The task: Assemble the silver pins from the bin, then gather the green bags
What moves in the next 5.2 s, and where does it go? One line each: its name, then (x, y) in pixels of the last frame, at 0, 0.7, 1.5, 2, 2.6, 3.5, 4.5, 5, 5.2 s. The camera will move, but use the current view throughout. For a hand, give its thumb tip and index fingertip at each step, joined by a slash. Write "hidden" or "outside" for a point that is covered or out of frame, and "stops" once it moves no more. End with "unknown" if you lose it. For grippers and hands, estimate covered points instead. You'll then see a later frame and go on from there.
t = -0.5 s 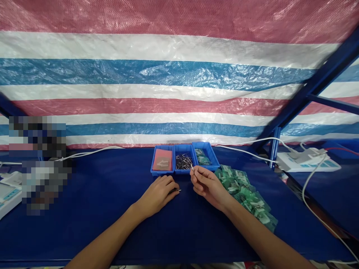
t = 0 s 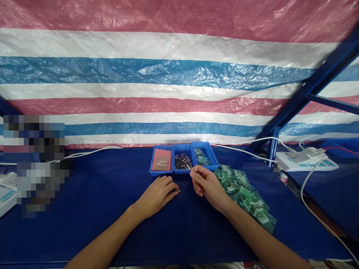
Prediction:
bunch of silver-tipped pins: (192, 170) hidden hidden (184, 178) (187, 174) (192, 172) (187, 179) (184, 182) (188, 179)
right hand: (190, 171)/(193, 178) (189, 179)/(193, 183) (183, 186)/(186, 190) (185, 178)/(183, 177) (187, 175)/(190, 179) (190, 171)/(193, 179) (182, 189)/(181, 192) (186, 180)/(186, 184) (188, 177)/(189, 182)

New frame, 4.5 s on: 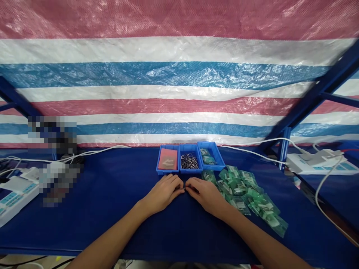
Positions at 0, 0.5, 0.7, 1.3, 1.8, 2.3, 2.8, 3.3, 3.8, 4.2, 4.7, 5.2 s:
bunch of silver-tipped pins: (193, 178) (191, 181) (194, 178) (196, 171) (195, 172) (194, 172) (196, 169) (193, 172) (199, 153) (213, 150) (213, 149) (203, 162)
left hand: (184, 190)/(181, 191) (184, 191)/(182, 190) (184, 191)/(181, 191) (183, 190)/(181, 190) (183, 190)/(184, 190) (183, 190)/(182, 190) (183, 190)/(183, 190) (182, 190)/(182, 190) (189, 189)/(188, 189) (192, 188)/(189, 185) (191, 187)/(188, 184) (186, 197)/(182, 184)
right hand: (188, 188)/(188, 191) (192, 179)/(192, 182) (194, 176)/(196, 181) (196, 173)/(195, 172) (198, 171)/(193, 172) (196, 172)/(191, 173) (198, 170)/(194, 173) (193, 174)/(196, 177) (201, 155)/(197, 159) (214, 151)/(210, 155) (214, 152)/(211, 155) (206, 164)/(202, 163)

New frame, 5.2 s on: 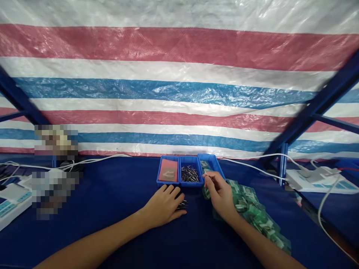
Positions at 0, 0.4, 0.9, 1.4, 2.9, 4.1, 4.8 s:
bunch of silver-tipped pins: (205, 175) (198, 179) (198, 178) (199, 181) (192, 191) (198, 181) (199, 182)
left hand: (187, 212)/(183, 197) (186, 212)/(182, 197) (186, 211)/(184, 201) (185, 208)/(184, 201) (183, 203)/(181, 204) stops
right hand: (207, 177)/(204, 176) (200, 182)/(196, 183) (200, 178)/(200, 179) (199, 181)/(199, 189) (195, 190)/(200, 193) (197, 184)/(200, 187) (199, 183)/(200, 190)

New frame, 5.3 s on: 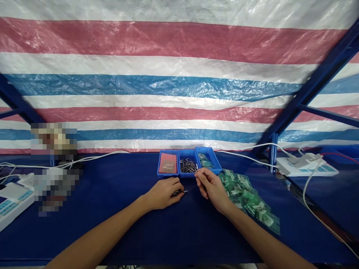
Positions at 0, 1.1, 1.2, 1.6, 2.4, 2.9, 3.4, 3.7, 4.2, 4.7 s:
right hand: (198, 172)/(196, 176) (196, 171)/(193, 174) (195, 173)/(191, 170) (188, 190)/(188, 194) (194, 175)/(195, 177) (199, 172)/(193, 170) (195, 174)/(193, 178) (196, 174)/(194, 174) (197, 172)/(196, 179) (195, 174)/(192, 176)

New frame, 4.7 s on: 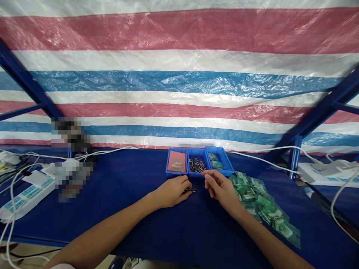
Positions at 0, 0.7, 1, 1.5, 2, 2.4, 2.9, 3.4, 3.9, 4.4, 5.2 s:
bunch of silver-tipped pins: (204, 174) (201, 177) (200, 178) (198, 181) (202, 178) (206, 173) (205, 173) (204, 174) (207, 172) stops
right hand: (206, 174)/(202, 175) (199, 191)/(195, 190) (200, 192)/(200, 194) (203, 181)/(207, 187) (202, 181)/(204, 181) (209, 173)/(204, 175) (206, 176)/(205, 176) (206, 176)/(204, 177) (208, 174)/(204, 177) (209, 173)/(206, 174) (210, 172)/(208, 174)

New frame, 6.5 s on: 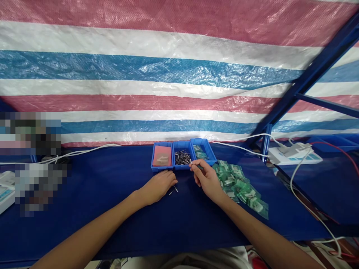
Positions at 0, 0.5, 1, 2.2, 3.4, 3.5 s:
left hand: (177, 181)/(174, 184) (178, 182)/(173, 187) (177, 179)/(171, 187) (175, 178)/(179, 178) stops

